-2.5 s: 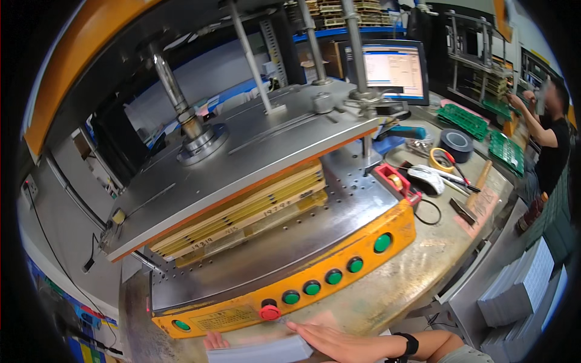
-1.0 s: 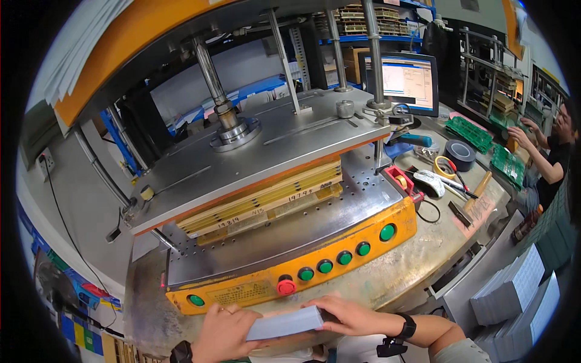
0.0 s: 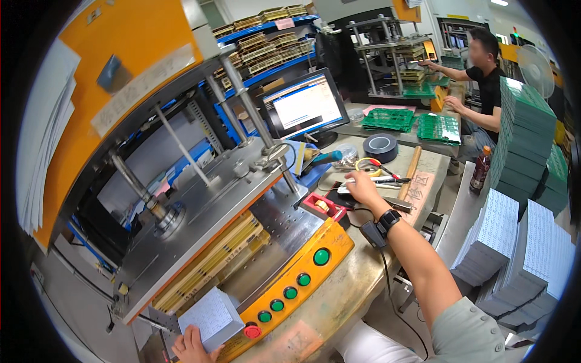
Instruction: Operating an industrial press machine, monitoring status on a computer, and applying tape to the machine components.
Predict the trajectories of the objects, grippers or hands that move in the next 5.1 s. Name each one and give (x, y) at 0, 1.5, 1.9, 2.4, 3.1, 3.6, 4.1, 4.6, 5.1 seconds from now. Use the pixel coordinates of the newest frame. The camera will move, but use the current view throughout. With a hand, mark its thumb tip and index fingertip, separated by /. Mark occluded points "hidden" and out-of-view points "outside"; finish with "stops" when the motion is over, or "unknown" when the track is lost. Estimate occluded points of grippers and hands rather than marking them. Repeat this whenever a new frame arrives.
left hand: (216, 349)/(196, 330) outside outside outside outside outside outside outside outside
right hand: (346, 183)/(347, 177) (344, 205)/(344, 181) (346, 206)/(345, 183) (347, 208)/(346, 185) (356, 201)/(352, 178) (355, 200)/(351, 178) (350, 204)/(344, 184) (348, 203)/(344, 187) (348, 203)/(344, 189)

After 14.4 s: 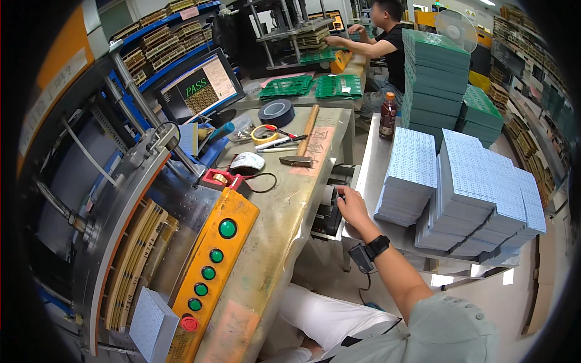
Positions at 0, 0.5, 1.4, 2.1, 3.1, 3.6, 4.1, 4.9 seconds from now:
white printed paper slip: (329, 194) hidden hidden (323, 240) (187, 235) (184, 237) (186, 237) outside
right hand: (339, 199)/(339, 189) (340, 198)/(340, 189) (330, 208)/(330, 197) (323, 237)/(319, 235) (198, 231)/(180, 227) (196, 233)/(175, 228) (200, 234)/(178, 229) (222, 360)/outside

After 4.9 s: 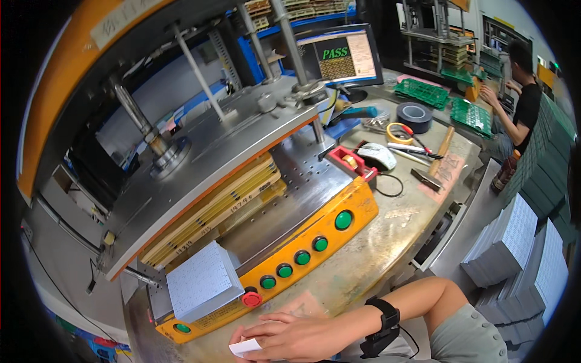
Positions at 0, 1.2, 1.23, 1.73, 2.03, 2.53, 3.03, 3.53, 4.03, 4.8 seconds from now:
white computer mouse: (378, 155) (367, 154) (367, 154) (368, 154) (367, 154) (366, 155) (368, 154) (368, 155) (374, 155) (376, 153)
white printed paper slip: (245, 347) hidden hidden hidden hidden hidden hidden hidden hidden (204, 355)
left hand: (264, 353)/(244, 333) (194, 349)/(189, 345) (193, 350)/(188, 344) (194, 349)/(190, 344) (194, 349)/(190, 345) (193, 350)/(191, 345) (194, 351)/(191, 345) (194, 351)/(190, 347) (194, 351)/(191, 345) (200, 352)/(201, 347)
right hand: (279, 356)/(244, 353) (368, 170)/(363, 154) (368, 170)/(363, 154) (368, 170)/(363, 155) (369, 170)/(363, 155) (369, 169)/(363, 151) (370, 169)/(364, 154) (370, 168)/(366, 148) (375, 168)/(371, 150) (382, 164)/(376, 148)

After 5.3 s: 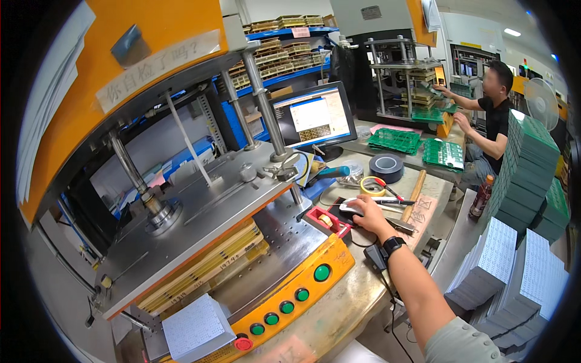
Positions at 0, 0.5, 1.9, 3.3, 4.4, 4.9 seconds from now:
right hand: (355, 218)/(349, 204) (354, 217)/(348, 203) (352, 329)/(347, 323) (362, 356)/(365, 343) (367, 339)/(369, 330) (365, 284)/(356, 282)

